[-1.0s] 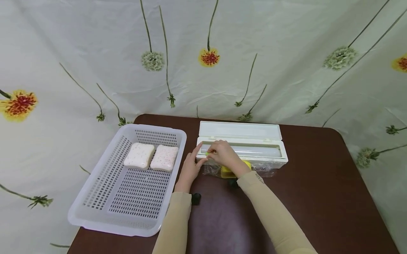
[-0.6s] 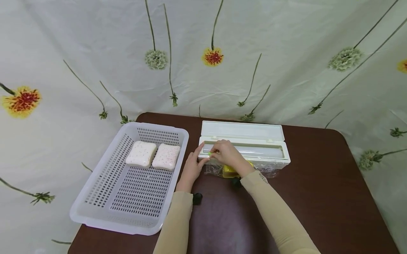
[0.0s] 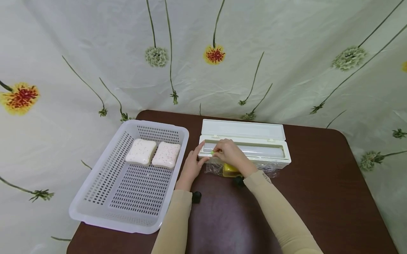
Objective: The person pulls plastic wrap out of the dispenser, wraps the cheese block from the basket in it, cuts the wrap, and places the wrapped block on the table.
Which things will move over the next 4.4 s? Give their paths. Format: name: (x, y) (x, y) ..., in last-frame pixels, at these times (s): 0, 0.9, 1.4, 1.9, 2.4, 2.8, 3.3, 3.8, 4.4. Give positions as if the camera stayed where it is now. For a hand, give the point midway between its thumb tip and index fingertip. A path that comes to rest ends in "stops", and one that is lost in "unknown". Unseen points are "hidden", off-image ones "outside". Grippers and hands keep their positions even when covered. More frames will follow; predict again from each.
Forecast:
yellow cheese block in plastic wrap: (238, 169) (238, 169) (238, 169) (238, 169) (238, 169) (238, 169) (239, 169) (239, 169) (238, 178)
green slide cutter: (214, 153) (221, 153) (263, 157) (288, 160) stops
left hand: (199, 149) (200, 149) (198, 148) (199, 148) (196, 148) (197, 156) (207, 164) (210, 167) (203, 169)
right hand: (205, 154) (213, 154) (253, 157) (280, 159) (280, 158) (270, 166) (262, 166) (259, 171) (264, 176)

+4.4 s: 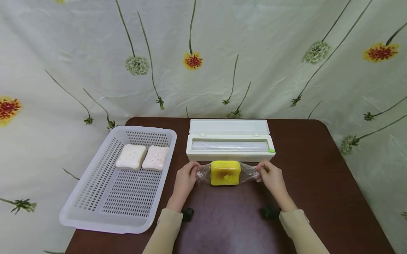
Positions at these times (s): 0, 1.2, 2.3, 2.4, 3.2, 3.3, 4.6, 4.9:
yellow cheese block in plastic wrap: (225, 173) (227, 191) stops
left hand: (191, 167) (191, 185) (195, 185) (195, 185) (195, 184) (194, 184) (200, 182) (209, 186)
right hand: (249, 168) (251, 185) (243, 181) (241, 181) (228, 184) (228, 184) (222, 192) (222, 192)

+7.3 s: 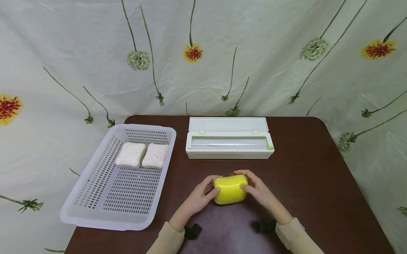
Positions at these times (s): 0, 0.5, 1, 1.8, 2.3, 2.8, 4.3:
yellow cheese block in plastic wrap: (230, 190) (230, 191) (229, 186) (241, 180) (301, 163) (295, 158) (295, 159)
left hand: (214, 183) (210, 179) (205, 173) (210, 182) (199, 179) (201, 183) (203, 179)
right hand: (228, 179) (228, 176) (227, 182) (240, 178) (294, 162) (294, 157) (241, 173)

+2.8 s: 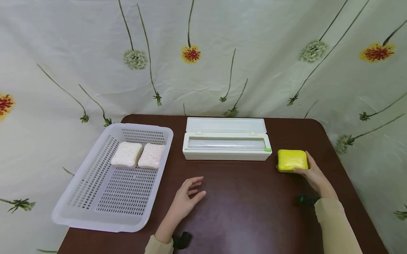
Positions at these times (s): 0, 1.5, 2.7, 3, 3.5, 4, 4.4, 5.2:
left hand: (197, 185) (200, 180) (194, 147) (196, 144) (198, 144) (196, 143) (195, 139) (193, 139)
right hand: (292, 160) (238, 175) (245, 150) (245, 150) (246, 149) (247, 144) stops

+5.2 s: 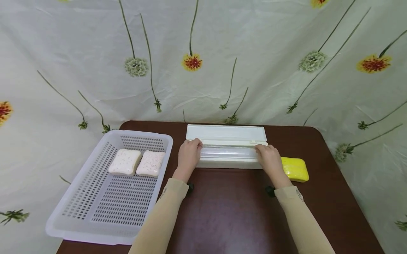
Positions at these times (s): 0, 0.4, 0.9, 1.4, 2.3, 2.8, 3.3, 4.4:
clear plastic wrap sheet: (229, 150) (229, 150) (230, 147) (231, 139) (233, 125) (234, 121) (237, 121) (229, 189)
left hand: (193, 146) (192, 145) (192, 141) (193, 131) (189, 107) (184, 100) (182, 100) (171, 209)
right hand: (247, 149) (248, 149) (251, 144) (256, 131) (273, 99) (281, 91) (286, 95) (269, 222)

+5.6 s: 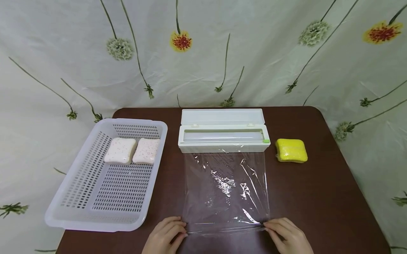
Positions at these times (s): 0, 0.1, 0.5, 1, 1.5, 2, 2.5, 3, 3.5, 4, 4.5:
left hand: (179, 234) (179, 233) (179, 232) (181, 230) (182, 228) (181, 228) (182, 228) (171, 210) (135, 180) (123, 158) (129, 152)
right hand: (257, 227) (255, 225) (252, 224) (252, 224) (251, 225) (251, 224) (250, 222) stops

